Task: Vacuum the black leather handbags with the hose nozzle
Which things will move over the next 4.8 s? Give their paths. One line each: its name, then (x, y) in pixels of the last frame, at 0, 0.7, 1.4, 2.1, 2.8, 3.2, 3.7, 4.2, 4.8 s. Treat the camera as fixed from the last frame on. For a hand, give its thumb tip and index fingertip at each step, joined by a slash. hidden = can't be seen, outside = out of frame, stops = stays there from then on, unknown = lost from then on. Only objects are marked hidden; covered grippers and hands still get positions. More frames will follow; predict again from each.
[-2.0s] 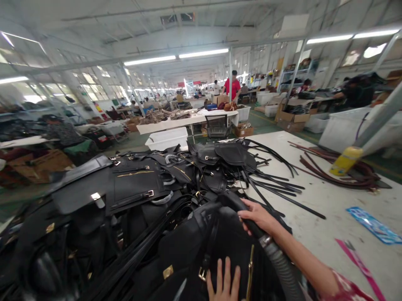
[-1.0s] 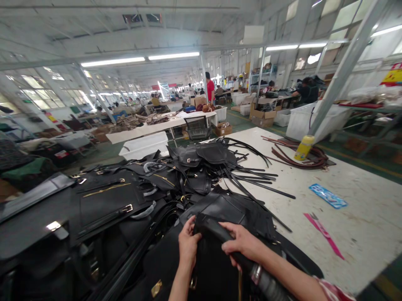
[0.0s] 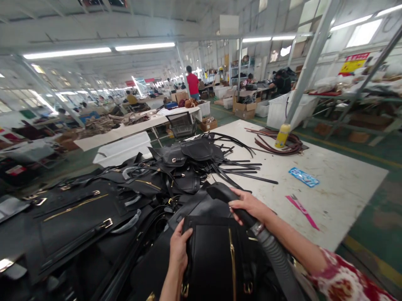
black vacuum nozzle with gray hose: (231, 201) (246, 226) (245, 268) outside (186, 291) (152, 298) outside outside (237, 276)
black leather handbag with gold zipper: (212, 255) (213, 260) (175, 252) (175, 253) (172, 257) (167, 248) (171, 256) (171, 254) (175, 249)
left hand: (193, 230)/(188, 218) (194, 265)/(187, 253) (143, 286)/(146, 279) outside/(153, 298) outside outside outside outside outside/(150, 294)
right hand: (230, 207)/(224, 190) (248, 234)/(240, 216) (259, 299)/(240, 255) outside/(196, 285) outside/(184, 276) outside/(148, 278) outside outside outside/(233, 260)

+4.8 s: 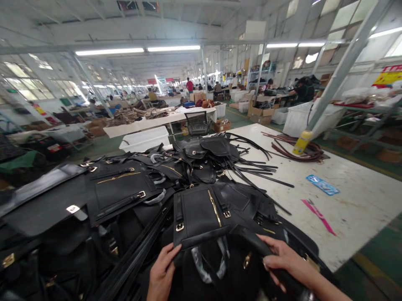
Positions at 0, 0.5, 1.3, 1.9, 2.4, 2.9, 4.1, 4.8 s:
black vacuum nozzle with gray hose: (256, 244) (263, 216) (270, 266) (275, 253) (234, 256) (250, 243) (216, 228) (241, 236)
black leather handbag with gold zipper: (199, 219) (201, 217) (201, 221) (181, 231) (178, 238) (89, 297) (143, 251) (164, 251)
left hand: (175, 260)/(180, 248) (177, 253)/(185, 249) (179, 259)/(186, 257) (153, 290)/(162, 277) outside/(157, 292) outside/(114, 283) (198, 224)/(200, 227) (220, 263)/(221, 240)
right hand: (264, 261)/(252, 234) (263, 223)/(257, 206) (279, 285)/(261, 250) (284, 274)/(273, 243) (244, 277)/(233, 243) (263, 274)/(251, 235) (223, 244)/(215, 219) (249, 251)/(236, 226)

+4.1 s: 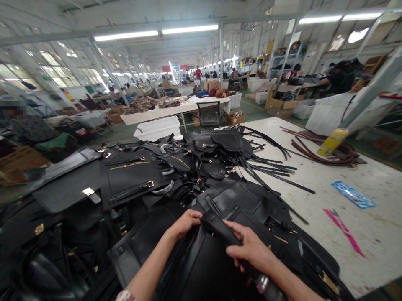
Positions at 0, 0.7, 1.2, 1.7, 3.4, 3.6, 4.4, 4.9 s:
black vacuum nozzle with gray hose: (223, 232) (250, 245) (241, 236) (230, 231) (191, 284) (189, 277) (129, 300) (140, 278)
black leather handbag with gold zipper: (148, 242) (169, 244) (168, 248) (167, 253) (184, 276) (184, 282) outside (157, 285)
left hand: (203, 223)/(206, 226) (224, 266)/(227, 242) (228, 275)/(234, 250) (232, 283)/(235, 255) outside/(217, 300) outside (131, 292)/(138, 277) (133, 294)/(135, 274)
right hand: (230, 252)/(222, 221) (259, 264)/(245, 232) (248, 249)/(235, 224) (230, 236)/(222, 217) outside/(189, 262) outside/(190, 256) outside/(131, 275) outside/(144, 260)

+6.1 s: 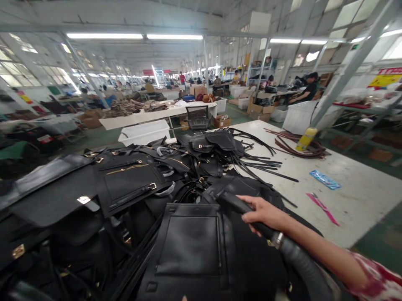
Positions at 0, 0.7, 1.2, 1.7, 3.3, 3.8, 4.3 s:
black vacuum nozzle with gray hose: (239, 206) (237, 207) (265, 222) (261, 238) (275, 219) (300, 221) (320, 223)
black leather handbag with gold zipper: hidden hidden (198, 256) (228, 271) hidden (181, 180) (195, 158)
black leather handbag with gold zipper: hidden hidden hidden (243, 223) (243, 223) (243, 223) (254, 232)
right hand: (244, 220)/(233, 197) (239, 218)/(233, 198) (278, 241)/(260, 211) (283, 263)/(252, 227) (293, 243)/(267, 210) unknown

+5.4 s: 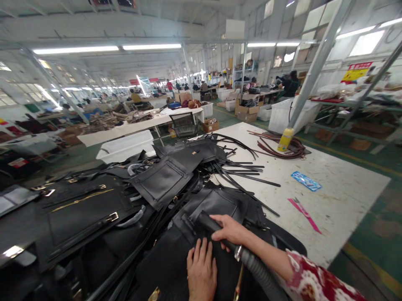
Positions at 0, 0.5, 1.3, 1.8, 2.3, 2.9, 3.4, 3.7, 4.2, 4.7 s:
black vacuum nozzle with gray hose: (215, 227) (235, 211) (285, 245) (286, 249) (283, 248) (261, 292) (264, 272) (261, 287) (242, 286) (257, 258)
black leather handbag with gold zipper: (220, 263) (220, 263) (220, 263) (220, 263) (220, 263) (218, 281) (197, 234) (196, 235) (196, 234) (180, 234)
left hand: (212, 258)/(213, 244) (209, 255)/(213, 241) (242, 262)/(234, 237) (241, 264)/(233, 239) (208, 273)/(203, 253) outside (165, 275)/(165, 282) (163, 279)/(163, 284) (163, 281)/(163, 283) (140, 271)/(136, 267)
right hand: (219, 239)/(210, 216) (234, 221)/(231, 202) (293, 267)/(282, 237) (299, 273)/(282, 243) (285, 265)/(278, 235) outside/(259, 277) (275, 300)/(262, 253) outside/(257, 271) outside/(238, 272) (270, 292)/(256, 245)

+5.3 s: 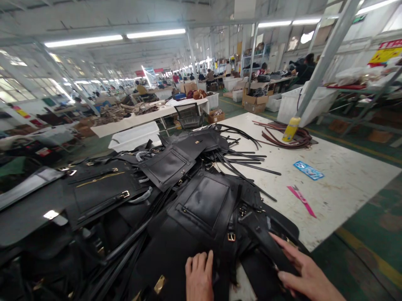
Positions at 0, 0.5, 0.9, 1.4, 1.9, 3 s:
black vacuum nozzle with gray hose: (270, 247) (222, 240) (239, 243) (233, 252) (233, 250) (221, 222)
black leather handbag with gold zipper: (202, 209) (199, 208) (200, 210) (199, 209) (201, 206) (216, 218)
left hand: (202, 271)/(212, 251) (195, 273)/(199, 245) (212, 275)/(208, 257) (204, 255)/(216, 253) (211, 246)/(215, 245) (233, 264)/(235, 273)
right hand: (278, 272)/(269, 234) (228, 260)/(217, 230) (247, 262)/(236, 231) (244, 276)/(231, 239) (248, 275)/(231, 242) (228, 242)/(217, 213)

